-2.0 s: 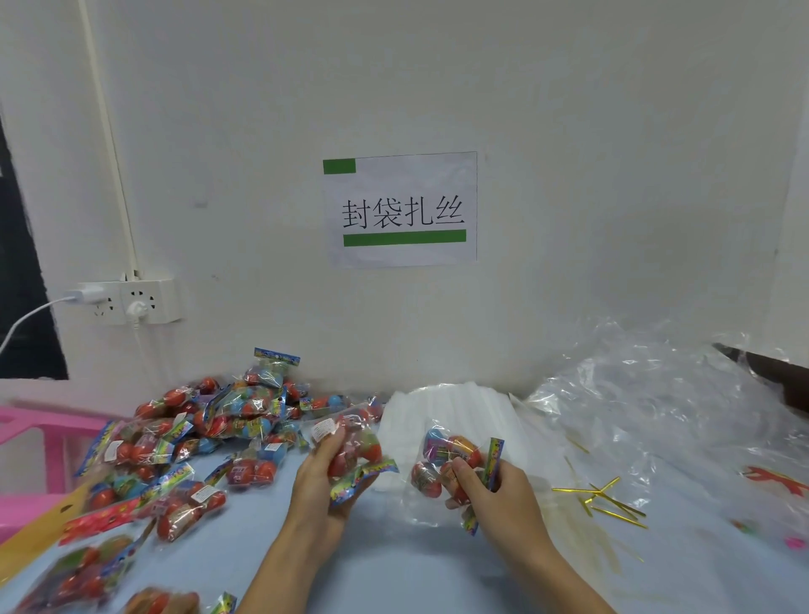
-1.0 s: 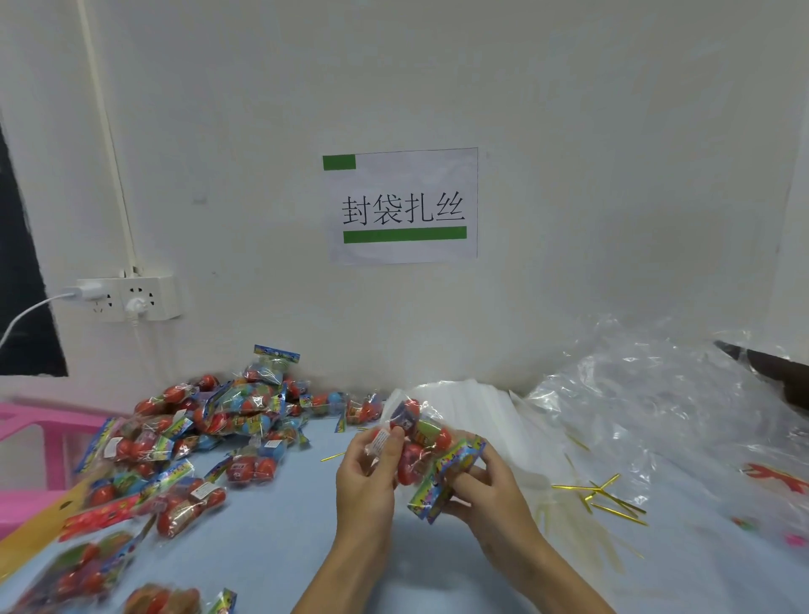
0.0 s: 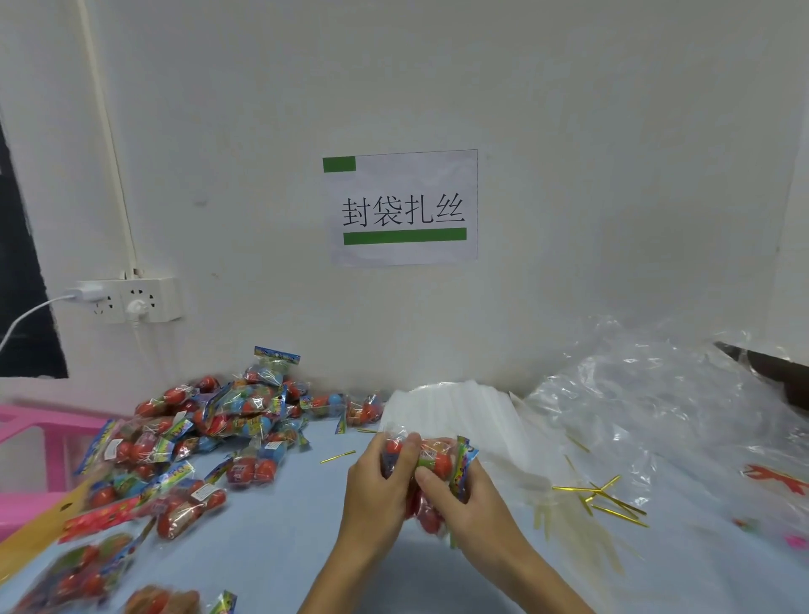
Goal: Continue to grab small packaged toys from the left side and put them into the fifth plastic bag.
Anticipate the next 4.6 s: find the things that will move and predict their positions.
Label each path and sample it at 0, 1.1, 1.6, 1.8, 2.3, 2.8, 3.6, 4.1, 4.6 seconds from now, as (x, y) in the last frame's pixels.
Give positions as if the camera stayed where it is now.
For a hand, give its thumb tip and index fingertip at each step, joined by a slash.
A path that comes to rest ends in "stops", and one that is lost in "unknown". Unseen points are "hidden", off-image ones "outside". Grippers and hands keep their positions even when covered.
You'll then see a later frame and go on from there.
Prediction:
packet of colorful toy eggs: (427, 461) (509, 433) (510, 428) (476, 453) (471, 479) (499, 452) (468, 468) (481, 455) (445, 470)
packet of colorful toy eggs: (434, 496) (513, 449) (515, 443) (482, 463) (471, 495) (499, 462) (465, 480) (478, 465) (447, 477)
clear plastic bag: (455, 424) (441, 467) (431, 456) (423, 449) (443, 439) (452, 435) (435, 468) (435, 455) (426, 477)
left hand: (416, 433)/(416, 458) (429, 513)/(437, 454) (374, 451)/(379, 456) (370, 450)/(373, 446) (426, 458)/(433, 456) (442, 480)/(441, 465) (445, 459)/(424, 441) (436, 471)/(396, 428) (407, 435)/(416, 421)
right hand: (415, 472)/(418, 471) (506, 415)/(501, 430) (510, 409)/(499, 418) (469, 438)/(460, 449) (449, 452)/(465, 470) (480, 432)/(481, 443) (438, 465)/(462, 452) (447, 451)/(476, 441) (423, 494)/(437, 445)

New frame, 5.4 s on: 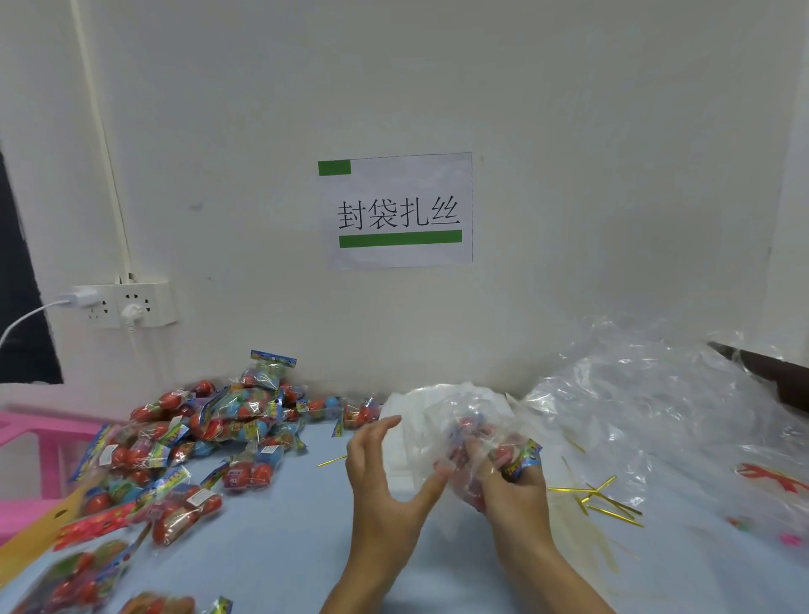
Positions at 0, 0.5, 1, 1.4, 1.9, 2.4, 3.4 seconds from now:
packet of colorful toy eggs: (487, 453) (486, 459) (486, 456) (484, 448) (469, 451) (474, 449) (482, 445)
clear plastic bag: (455, 446) (464, 444) (461, 444) (466, 439) (451, 443) (451, 447) (480, 447)
left hand: (452, 470)/(408, 416) (469, 478)/(476, 472) (483, 483)/(467, 476) (473, 479)/(461, 521) (445, 463)/(422, 404) (465, 473)/(471, 458) (475, 470)/(430, 455)
right hand: (464, 445)/(480, 440) (457, 480)/(487, 441) (469, 450)/(469, 450) (488, 434)/(480, 442) (461, 448)/(452, 448) (446, 476)/(440, 479) (478, 445)/(465, 442)

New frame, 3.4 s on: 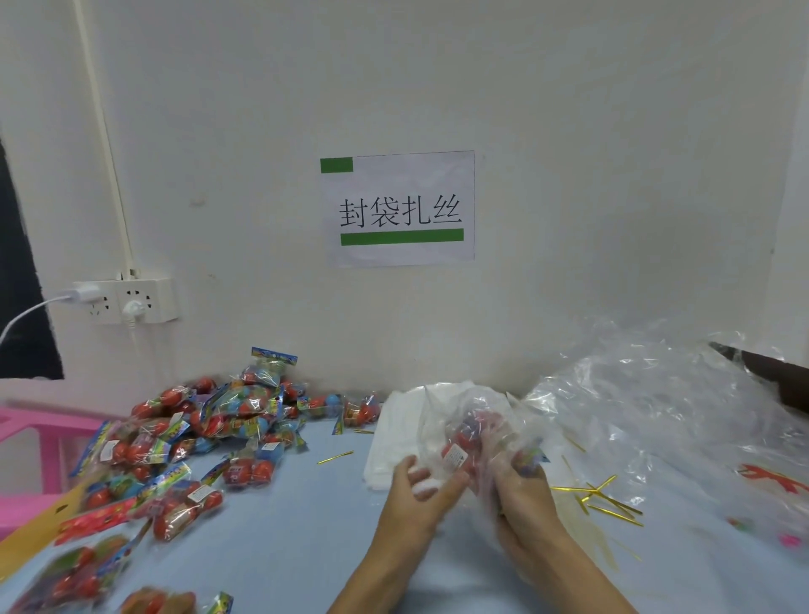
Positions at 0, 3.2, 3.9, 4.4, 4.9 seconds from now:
packet of colorful toy eggs: (483, 443) (493, 453) (484, 461) (474, 471) (470, 478)
packet of colorful toy eggs: (487, 452) (493, 461) (484, 468) (473, 479) (467, 491)
clear plastic bag: (480, 446) (502, 481) (493, 493) (488, 500) (479, 496)
left hand: (476, 468)/(431, 453) (459, 486)/(465, 510) (418, 472)/(444, 462) (403, 459)/(424, 456) (379, 446)/(396, 442)
right hand: (479, 443)/(466, 440) (487, 467)/(490, 475) (457, 456)/(468, 475) (455, 450)/(457, 457) (454, 463)/(448, 461)

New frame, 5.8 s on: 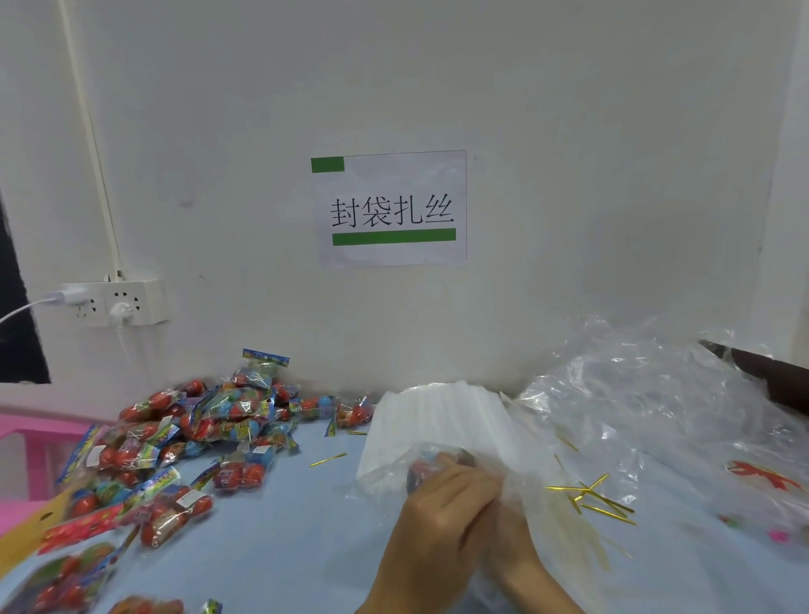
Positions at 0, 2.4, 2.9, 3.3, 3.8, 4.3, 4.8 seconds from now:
packet of colorful toy eggs: hidden (491, 446) (476, 466) (461, 479) (444, 495) (426, 497) (417, 493)
packet of colorful toy eggs: hidden (489, 456) (473, 471) (460, 484) (444, 500) (426, 504) (417, 501)
clear plastic bag: (455, 481) (504, 469) (497, 490) (474, 462) (443, 465) (427, 465) (427, 463)
left hand: (486, 489)/(493, 487) (431, 484)/(437, 477) (455, 479)/(457, 477) (436, 483)/(437, 441) (396, 440)/(406, 441) (382, 434)/(391, 434) (369, 426)/(379, 429)

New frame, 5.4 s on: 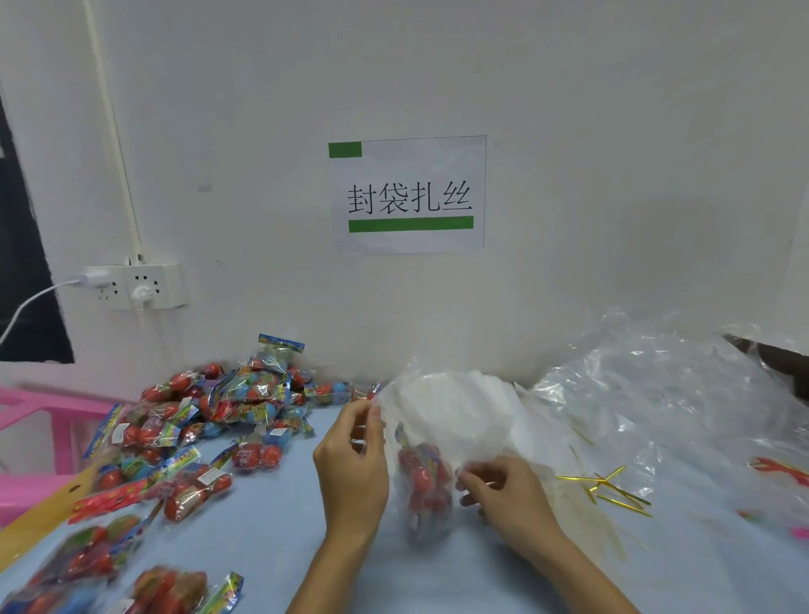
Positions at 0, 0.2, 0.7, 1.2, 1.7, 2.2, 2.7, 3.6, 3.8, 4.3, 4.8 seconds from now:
packet of colorful toy eggs: (426, 481) (428, 479) (438, 481) (439, 479) (447, 485) (479, 472) (479, 472) (479, 472) (479, 472) (479, 472) hidden
packet of colorful toy eggs: (427, 494) (430, 492) (438, 491) (443, 485) (456, 488) (486, 477) (486, 477) (486, 477) (486, 477) (486, 477) hidden
clear plastic bag: (440, 453) (439, 454) (449, 457) (447, 458) (453, 464) (480, 458) (494, 452) (500, 466) stops
packet of red and blue toy eggs: (259, 452) (259, 452) (259, 452) (259, 452) (259, 452) (259, 452) (259, 452) (251, 444) (281, 438) (364, 428) (405, 467)
left hand: (376, 406)/(388, 408) (371, 405)/(383, 406) (404, 432)/(403, 405) (394, 423)/(401, 406) (341, 438)/(344, 456) (383, 434)/(394, 459) (388, 441)/(408, 450) (281, 456)/(269, 445) (292, 448)/(298, 438) (339, 431)/(362, 426) (391, 444)/(402, 444)
right hand: (461, 477)/(458, 484) (463, 476)/(457, 483) (488, 465)/(479, 468) (502, 458)/(494, 462) (537, 459)/(531, 423) (586, 460)/(596, 412) (447, 486)/(436, 481) (399, 524)/(391, 518) (405, 515)/(395, 509) (419, 480)/(410, 456) (413, 460)/(408, 464)

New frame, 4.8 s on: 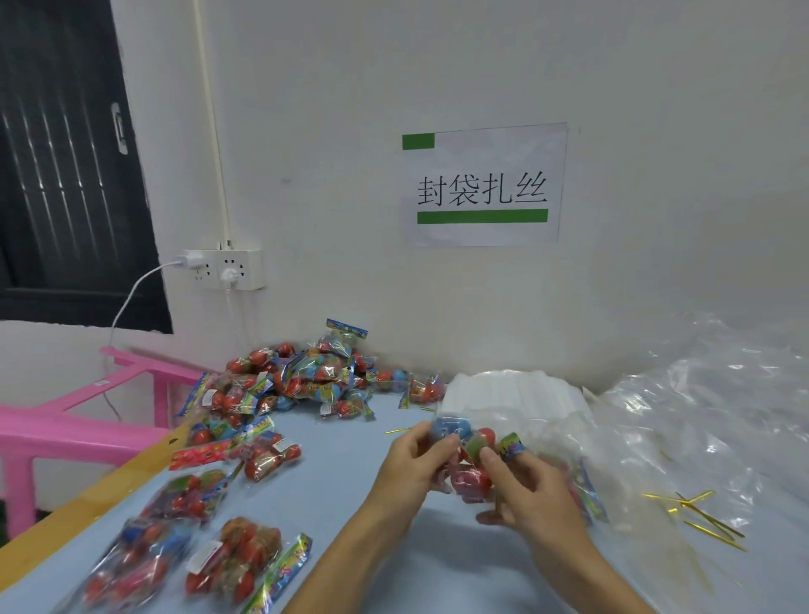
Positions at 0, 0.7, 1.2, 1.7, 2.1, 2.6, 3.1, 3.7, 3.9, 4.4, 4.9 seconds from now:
packet of red and blue toy eggs: (470, 458) (473, 458) (480, 458) (485, 459) (485, 460) (486, 460) (486, 462) (476, 474) (476, 474) (469, 470) (476, 476)
packet of mostly red toy eggs: (269, 456) (277, 451) (371, 456) (386, 428) (377, 424) (402, 424) (438, 442) (460, 464) (460, 466) (454, 459) (462, 465)
left hand: (455, 434)/(465, 436) (346, 455)/(313, 439) (386, 456)/(358, 431) (406, 431)/(384, 415) (379, 404)/(390, 402) (400, 419)/(396, 413) (435, 433)/(444, 427) (461, 459)/(458, 439) (463, 461)/(459, 441) (457, 450)/(449, 434) (461, 460)/(451, 438)
right hand: (477, 452)/(470, 456) (482, 457)/(479, 454) (485, 454)/(483, 450) (485, 453)/(486, 453) (484, 453)/(486, 451) (489, 449)/(487, 451) (485, 452)/(482, 451) (485, 457)/(472, 463) (496, 456)/(483, 475) (508, 446)/(502, 451) (514, 443)/(511, 444)

